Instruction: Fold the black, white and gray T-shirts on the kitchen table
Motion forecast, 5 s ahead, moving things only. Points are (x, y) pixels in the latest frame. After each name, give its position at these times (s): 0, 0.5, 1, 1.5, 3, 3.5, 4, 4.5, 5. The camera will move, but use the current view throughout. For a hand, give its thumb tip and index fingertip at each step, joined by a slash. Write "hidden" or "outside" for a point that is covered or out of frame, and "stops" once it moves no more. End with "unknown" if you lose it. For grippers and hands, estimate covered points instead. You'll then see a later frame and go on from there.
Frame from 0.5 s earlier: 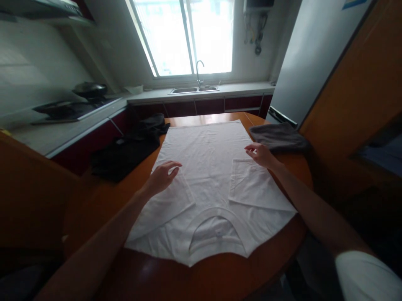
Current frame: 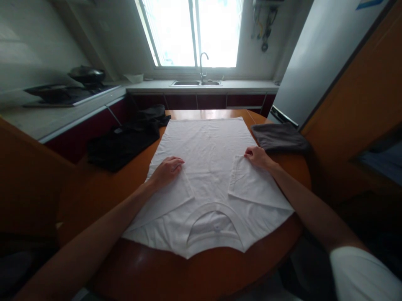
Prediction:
right hand: (245, 155)/(245, 156) (267, 139)/(260, 139) (254, 162)/(254, 153) (262, 172)/(258, 159) (238, 156)/(239, 157) (239, 153)/(236, 148) (243, 150)/(242, 145) (234, 160)/(231, 151) (235, 159)/(232, 151)

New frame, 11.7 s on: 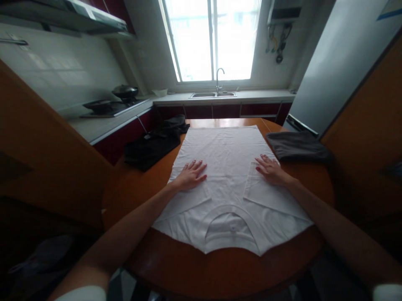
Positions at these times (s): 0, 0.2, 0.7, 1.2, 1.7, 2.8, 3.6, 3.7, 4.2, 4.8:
white T-shirt: (227, 171) (227, 171) (227, 171) (227, 171) (227, 171) (227, 172) (225, 182) (226, 183) (225, 170) (224, 162)
right hand: (256, 167)/(255, 160) (257, 166)/(255, 158) (255, 167)/(252, 158) (259, 217)/(246, 199) (267, 255)/(248, 226) (308, 229)/(295, 226) (322, 242)/(311, 240) (321, 234)/(311, 233) (273, 170)/(275, 172) (266, 156)/(268, 157)

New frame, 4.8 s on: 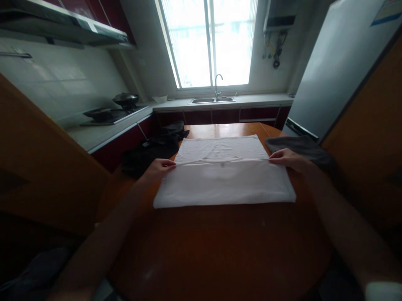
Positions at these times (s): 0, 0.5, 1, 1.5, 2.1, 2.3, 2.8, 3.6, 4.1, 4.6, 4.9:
left hand: (178, 168)/(176, 167) (180, 164)/(179, 162) (180, 166)/(181, 164) (181, 168)/(183, 166) (175, 170)/(177, 168) (175, 168)/(176, 167) (177, 168)/(177, 164) (205, 160)/(204, 160) (222, 178)/(221, 168) (222, 179)/(224, 170) (222, 179)/(224, 170)
right hand: (267, 163)/(268, 164) (265, 161)/(267, 161) (263, 162)/(265, 163) (263, 163)/(264, 165) (264, 163)/(264, 165) (264, 162)/(264, 163) (263, 161)/(263, 162) (237, 159)/(239, 159) (228, 173)/(230, 164) (225, 178)/(226, 167) (237, 174)/(240, 164)

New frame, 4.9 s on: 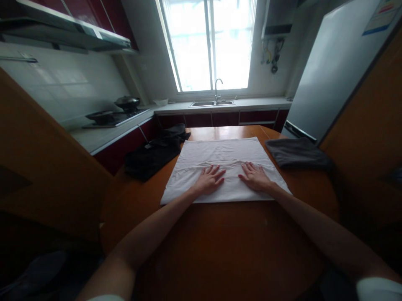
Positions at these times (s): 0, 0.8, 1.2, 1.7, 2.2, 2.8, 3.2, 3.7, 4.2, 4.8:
right hand: (239, 175)/(241, 165) (235, 177)/(238, 168) (236, 177)/(238, 168) (236, 177)/(238, 168) (238, 175)/(244, 167) (242, 171)/(244, 163) (245, 170)/(250, 164) (241, 170)/(243, 162) (248, 169)/(250, 163) (236, 176)/(236, 168)

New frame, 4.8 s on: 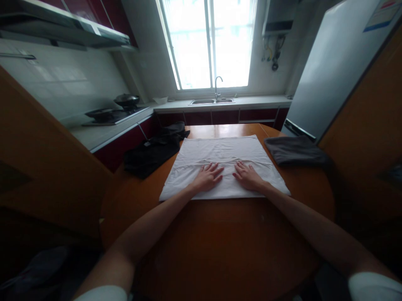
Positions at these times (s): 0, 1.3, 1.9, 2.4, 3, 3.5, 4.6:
right hand: (234, 173)/(234, 165) (228, 180)/(230, 169) (259, 180)/(259, 170) (259, 180)/(259, 171) (260, 180)/(259, 171) (260, 180)/(259, 171) (263, 181)/(260, 173)

